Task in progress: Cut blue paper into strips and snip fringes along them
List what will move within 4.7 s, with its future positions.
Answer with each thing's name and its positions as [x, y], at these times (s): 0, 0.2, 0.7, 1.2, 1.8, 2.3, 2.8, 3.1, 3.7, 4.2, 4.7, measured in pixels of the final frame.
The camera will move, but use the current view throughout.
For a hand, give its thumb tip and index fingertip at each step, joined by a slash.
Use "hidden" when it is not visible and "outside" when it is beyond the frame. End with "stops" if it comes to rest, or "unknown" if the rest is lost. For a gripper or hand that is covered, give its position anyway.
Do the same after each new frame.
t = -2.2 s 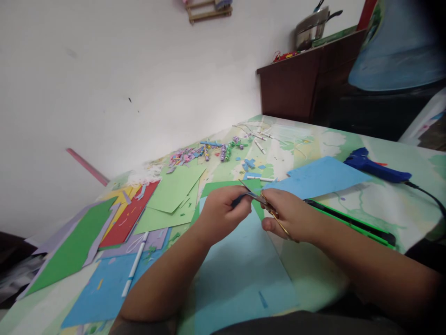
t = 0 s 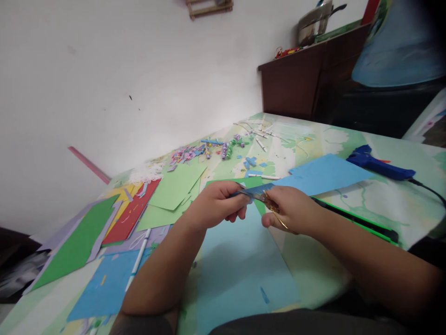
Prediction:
gold-handled scissors: [268, 203] [268, 201] [269, 204] [270, 202] [269, 200] [267, 201] [267, 197] [269, 202] [266, 206] [259, 206] [258, 208]
fringed blue paper strip: [254, 191] [251, 185] [254, 186] [254, 186] [254, 188] [253, 191] [247, 176] [254, 179] [256, 185] stops
left hand: [247, 200]/[243, 213] [245, 194]/[245, 208] [246, 196]/[249, 210] [248, 195]/[249, 210] [248, 197]/[248, 210] [249, 203]/[248, 206] [242, 187]/[242, 202] [249, 191]/[251, 205] [247, 196]/[246, 211] [246, 197]/[242, 212] [245, 198]/[238, 213]
right hand: [254, 222]/[269, 210] [255, 218]/[270, 210] [254, 218]/[270, 209] [255, 215]/[268, 206] [254, 216]/[268, 205] [254, 217]/[270, 207] [256, 211]/[269, 204] [256, 213]/[267, 208] [265, 215]/[263, 217] [258, 217]/[262, 223] [253, 218]/[263, 223]

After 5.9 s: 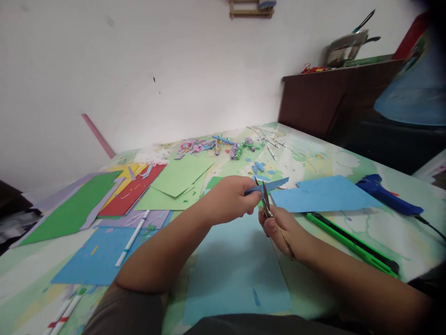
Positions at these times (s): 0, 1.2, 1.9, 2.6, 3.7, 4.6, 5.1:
right hand: [267, 220]/[265, 227] [254, 220]/[266, 222] [255, 221]/[265, 221] [255, 221]/[265, 220] [251, 219]/[267, 223] [256, 223]/[262, 223] [260, 225]/[260, 227]

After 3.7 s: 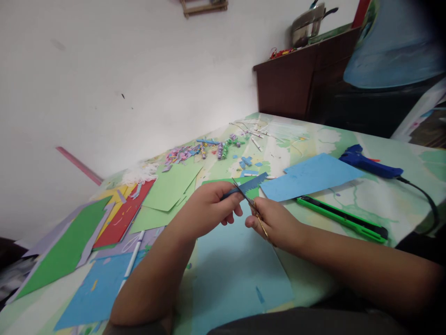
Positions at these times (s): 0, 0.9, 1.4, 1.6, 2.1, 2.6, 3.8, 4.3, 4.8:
left hand: [242, 197]/[241, 212] [235, 202]/[235, 217] [235, 202]/[235, 216] [236, 202]/[234, 217] [234, 201]/[230, 217] [237, 201]/[231, 220] [236, 199]/[233, 214] [236, 201]/[234, 217] [237, 201]/[234, 218]
right hand: [239, 219]/[256, 219] [242, 223]/[252, 220] [244, 225]/[250, 225] [245, 225]/[251, 225] [240, 225]/[251, 224] [237, 227]/[247, 227] [238, 224]/[249, 223] stops

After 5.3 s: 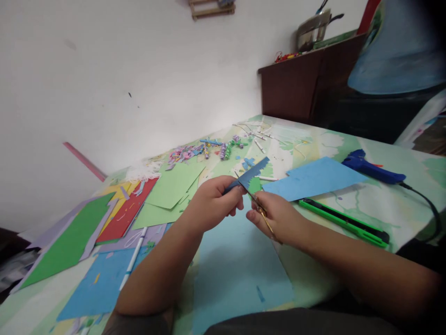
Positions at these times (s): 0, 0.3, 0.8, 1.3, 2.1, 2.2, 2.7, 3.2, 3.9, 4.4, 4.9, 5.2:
gold-handled scissors: [259, 206] [257, 188] [236, 172] [226, 171] [228, 171] [227, 169] [225, 171] stops
fringed blue paper strip: [249, 175] [241, 165] [211, 155] [201, 153] [205, 155] [206, 153] [211, 155] [212, 153] [207, 151] stops
left hand: [243, 190]/[242, 204] [237, 180]/[241, 194] [215, 170]/[217, 186] [202, 169]/[205, 182] [203, 172]/[206, 189] [203, 172]/[206, 188] [209, 173]/[206, 189] [207, 174]/[205, 190] [202, 172]/[207, 192] [200, 172]/[208, 194] stops
right hand: [243, 213]/[256, 213] [244, 201]/[264, 198] [228, 199]/[250, 184] [215, 200]/[239, 183] [218, 203]/[245, 181] [218, 203]/[241, 181] [218, 205]/[238, 182] [218, 207]/[242, 181] [218, 202]/[238, 181] [216, 203]/[236, 179] [215, 205]/[238, 179] [217, 205]/[239, 182]

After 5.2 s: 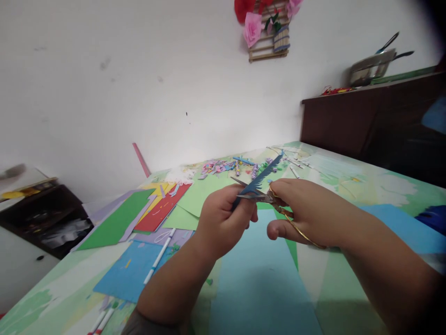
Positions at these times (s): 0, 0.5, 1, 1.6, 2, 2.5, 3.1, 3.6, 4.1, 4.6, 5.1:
fringed blue paper strip: [260, 177] [261, 179] [260, 187] [256, 175] [257, 175] [260, 178] [269, 184] [266, 186] [266, 198] [264, 185] [263, 173]
left hand: [251, 196]/[254, 218] [254, 196]/[249, 216] [252, 201]/[248, 214] [247, 194]/[246, 209] [251, 190]/[251, 211] [250, 196]/[252, 213] [249, 203]/[250, 222] [249, 206]/[246, 225] [258, 212]/[248, 228] [252, 204]/[251, 221] [246, 194]/[250, 212]
right hand: [260, 230]/[283, 211] [258, 230]/[283, 211] [260, 229]/[284, 210] [261, 223]/[283, 211] [260, 223]/[275, 210] [260, 226]/[280, 210] [262, 242]/[283, 214] [260, 238]/[283, 213] [263, 240]/[287, 215] [265, 230]/[288, 207] [261, 224]/[280, 208]

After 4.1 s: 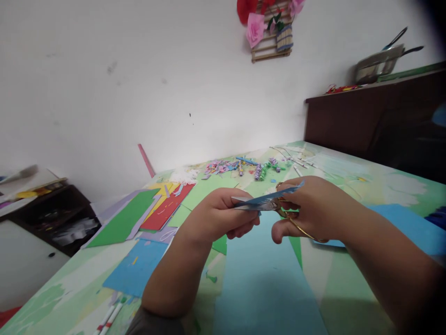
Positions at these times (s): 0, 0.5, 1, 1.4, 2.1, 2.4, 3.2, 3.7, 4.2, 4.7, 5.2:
gold-handled scissors: [275, 205] [278, 197] [272, 195] stops
fringed blue paper strip: [270, 196] [268, 184] [267, 172] [273, 179] [266, 182] [268, 191] [272, 175] [274, 175] [270, 178] [267, 191] [262, 178]
left hand: [262, 210]/[252, 225] [256, 202]/[255, 219] [250, 193]/[254, 211] [250, 198]/[253, 216] [253, 198]/[253, 214] [253, 203]/[252, 219] [252, 196]/[254, 214] [253, 195]/[255, 215] [252, 199]/[250, 222] [257, 205]/[248, 219] [253, 196]/[247, 219]
right hand: [267, 238]/[291, 214] [269, 229]/[292, 206] [265, 223]/[284, 207] [266, 228]/[285, 210] [264, 230]/[289, 207] [266, 233]/[291, 209] [264, 224]/[284, 209] [267, 228]/[287, 209] [263, 225]/[287, 206] [264, 226]/[285, 208] [267, 225]/[286, 205]

